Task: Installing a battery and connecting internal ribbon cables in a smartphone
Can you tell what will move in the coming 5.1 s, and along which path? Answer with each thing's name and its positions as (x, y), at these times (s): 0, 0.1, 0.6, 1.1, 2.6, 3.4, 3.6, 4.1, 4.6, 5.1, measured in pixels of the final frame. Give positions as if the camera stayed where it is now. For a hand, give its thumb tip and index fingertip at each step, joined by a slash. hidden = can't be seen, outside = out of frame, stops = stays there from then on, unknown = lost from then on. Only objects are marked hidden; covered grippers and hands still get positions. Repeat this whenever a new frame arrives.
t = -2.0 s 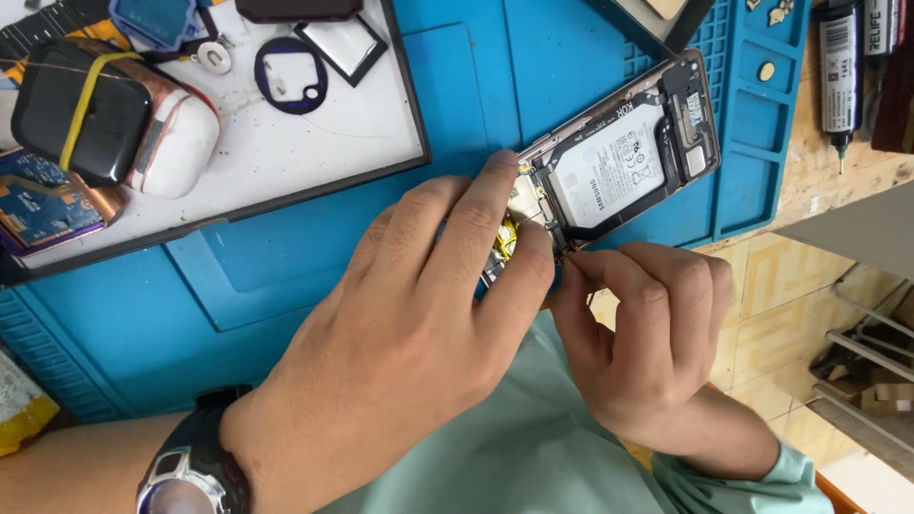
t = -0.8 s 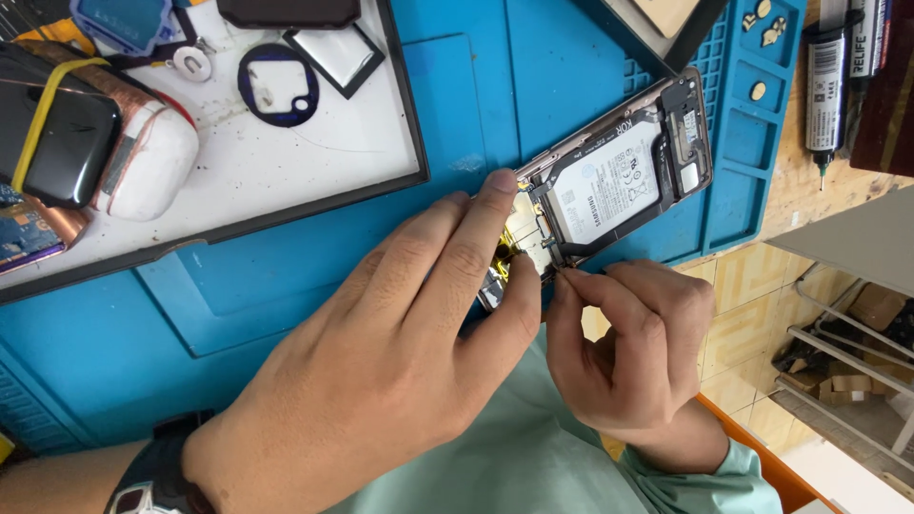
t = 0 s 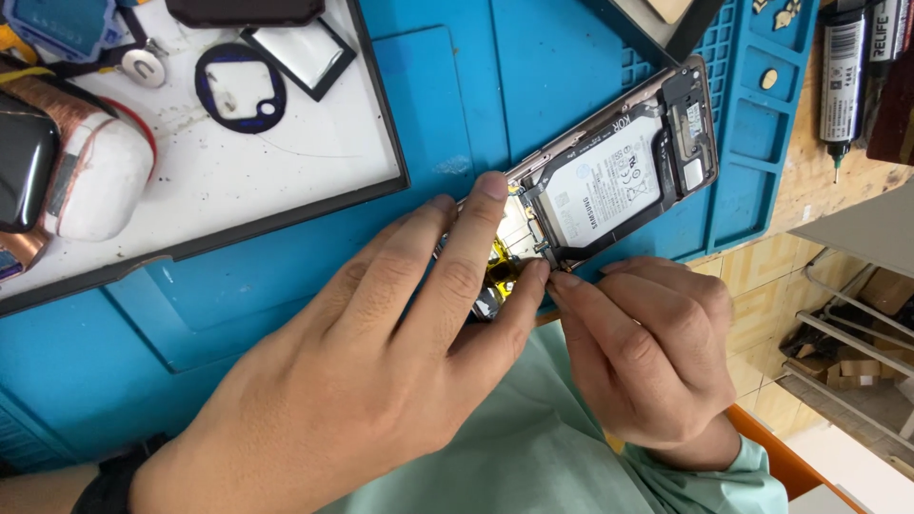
opened Samsung smartphone: (578, 193) (578, 191) (585, 188) (589, 183) (595, 181) (588, 181) (586, 180) (591, 181) (602, 181) (606, 183)
left hand: (502, 316)/(536, 254) (508, 311)/(538, 251) (513, 317)/(537, 255) (519, 317)/(547, 253) (521, 326)/(551, 258) (516, 316)/(538, 255) (512, 317)/(533, 253) (523, 313)/(546, 251) (533, 318)/(567, 244) (526, 326)/(568, 248)
right hand: (564, 284)/(571, 281) (565, 284)/(570, 280) (563, 288)/(578, 278) (569, 296)/(576, 278) (586, 321)/(578, 279) (571, 300)/(574, 276) (574, 296)/(574, 276) (579, 316)/(573, 276) (584, 310)/(582, 275) (589, 334)/(606, 306)

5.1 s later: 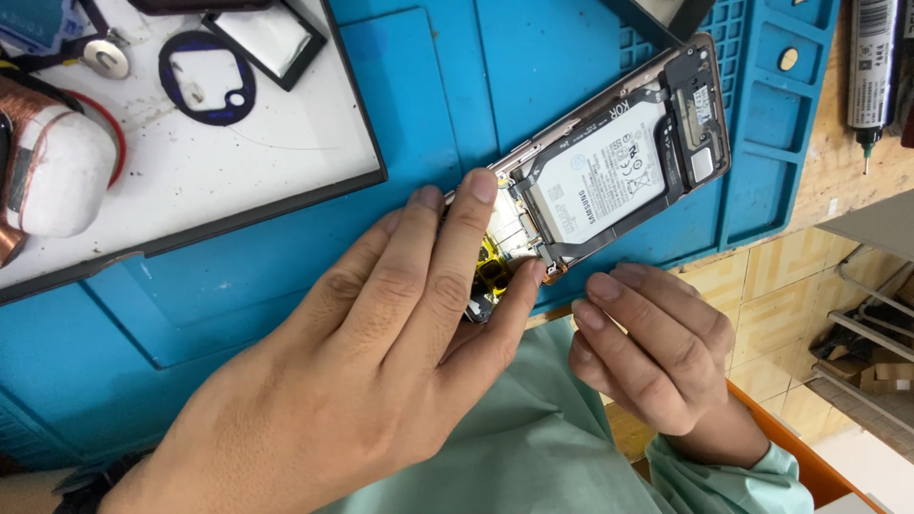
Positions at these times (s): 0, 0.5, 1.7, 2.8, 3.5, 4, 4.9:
opened Samsung smartphone: (577, 184) (577, 187) (599, 185) (540, 196) (558, 197) (628, 182) (674, 187)
left hand: (494, 335)/(538, 253) (483, 336)/(539, 258) (521, 337)/(562, 256) (476, 302)/(449, 309) (490, 321)/(484, 286) (606, 288)/(574, 262) (634, 282)/(660, 260)
right hand: (576, 340)/(593, 311) (578, 322)/(581, 287) (615, 303)/(620, 285) (553, 281)/(542, 259) (617, 277)/(632, 265) (648, 264)/(644, 241) (662, 249)/(659, 243)

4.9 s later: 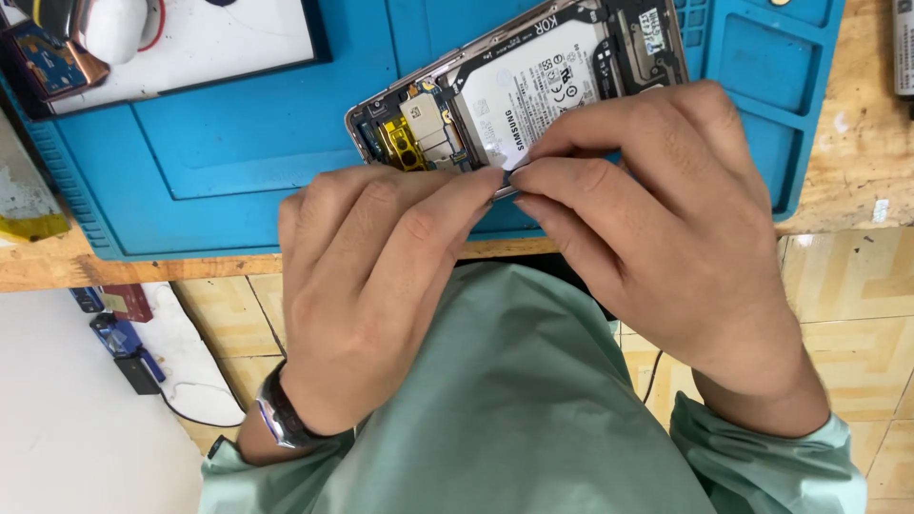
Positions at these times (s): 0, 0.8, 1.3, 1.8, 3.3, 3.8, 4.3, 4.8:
opened Samsung smartphone: (520, 106) (503, 115) (502, 108) (508, 94) (492, 65) (497, 64) (470, 64) (473, 105)
left hand: (468, 191)/(488, 170) (448, 171)/(480, 183) (444, 168)/(471, 167) (441, 170)/(471, 158) (409, 147)/(427, 149) (427, 132)/(423, 149) (368, 154)/(377, 115) (370, 133)/(381, 140)
right hand: (519, 175)/(524, 172) (510, 182)/(514, 169) (522, 164)/(522, 159) (508, 179)/(514, 156) (493, 162)/(499, 144) (492, 146)/(478, 147) (487, 182)/(475, 157) (492, 205)/(481, 199)

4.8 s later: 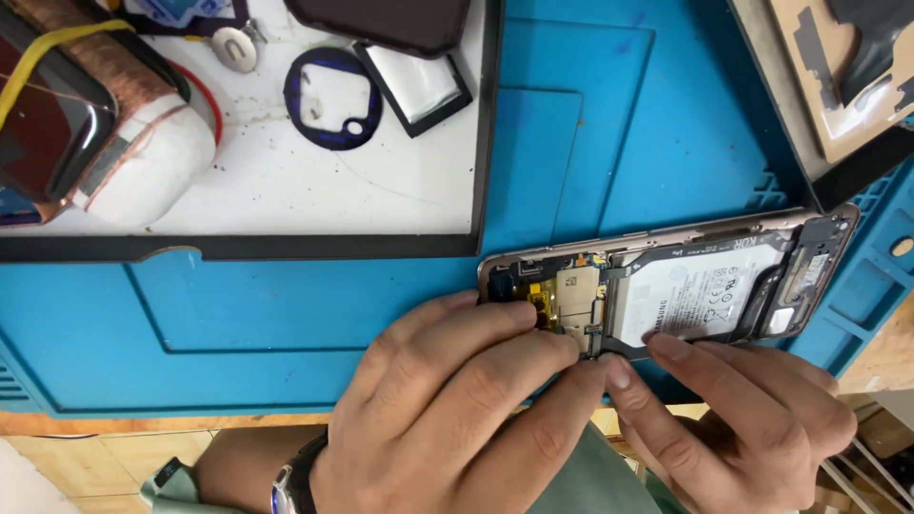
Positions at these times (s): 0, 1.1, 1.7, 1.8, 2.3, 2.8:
opened Samsung smartphone: (663, 291) (702, 288) (713, 290) (714, 291) (722, 314) (717, 308)
left hand: (609, 374)/(608, 372) (597, 338)/(610, 384) (624, 421)/(654, 395) (635, 432)/(649, 400) (623, 424)/(643, 393) (616, 415)/(644, 384)
right hand: (610, 354)/(613, 359) (624, 397)/(631, 342) (650, 351)/(639, 348) (643, 362)/(644, 353) (636, 426)/(647, 365) (650, 427)/(664, 368)

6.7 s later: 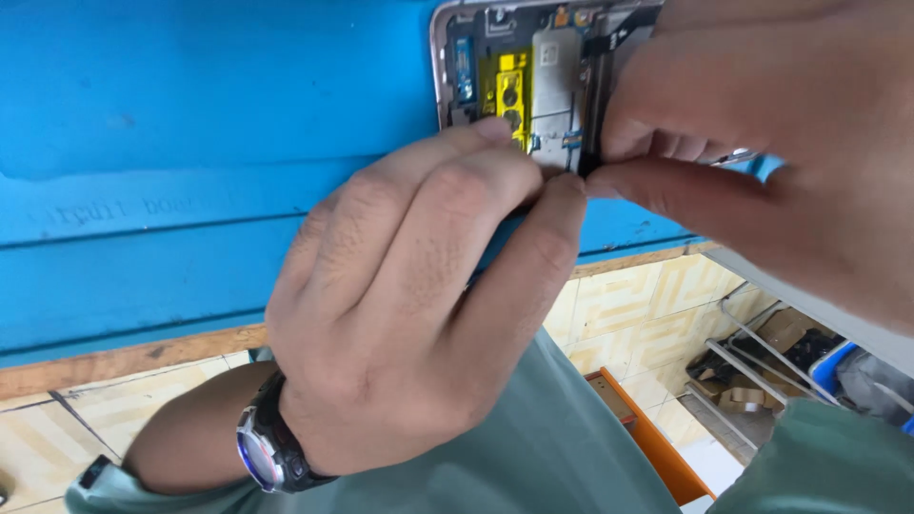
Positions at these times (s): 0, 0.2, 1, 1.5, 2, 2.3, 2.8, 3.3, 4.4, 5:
opened Samsung smartphone: (628, 86) (660, 73) (683, 75) (678, 82) (683, 96) (675, 102) (673, 105) (670, 111) (662, 107) (684, 83)
left hand: (529, 155)/(569, 186) (574, 156)/(616, 175) (609, 177)/(639, 173) (627, 189)/(642, 180) (638, 194)/(657, 182) (628, 183)/(663, 186) (616, 200)/(645, 203) (604, 198)/(639, 201) (635, 201)/(655, 176) (623, 173)/(646, 164)

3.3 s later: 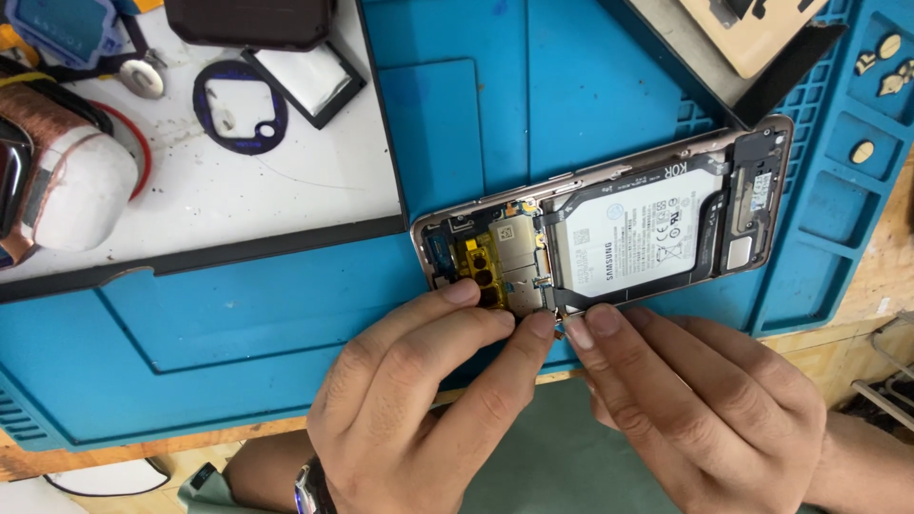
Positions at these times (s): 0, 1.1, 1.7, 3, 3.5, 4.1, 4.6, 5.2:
opened Samsung smartphone: (603, 228) (589, 229) (592, 219) (620, 222) (624, 226) (621, 223) (615, 228) (614, 227)
left hand: (520, 319)/(553, 321) (535, 329)/(553, 307) (503, 319)/(538, 302) (533, 370)/(571, 331) (519, 352)/(549, 308) (521, 354)/(547, 299) (506, 371)/(523, 306) (512, 371)/(528, 298)
right hand: (581, 381)/(571, 339) (577, 396)/(569, 336) (578, 372)/(584, 306) (565, 375)/(576, 307) (574, 380)/(580, 299) (565, 382)/(566, 304) (561, 383)/(558, 315) (574, 379)/(557, 352)

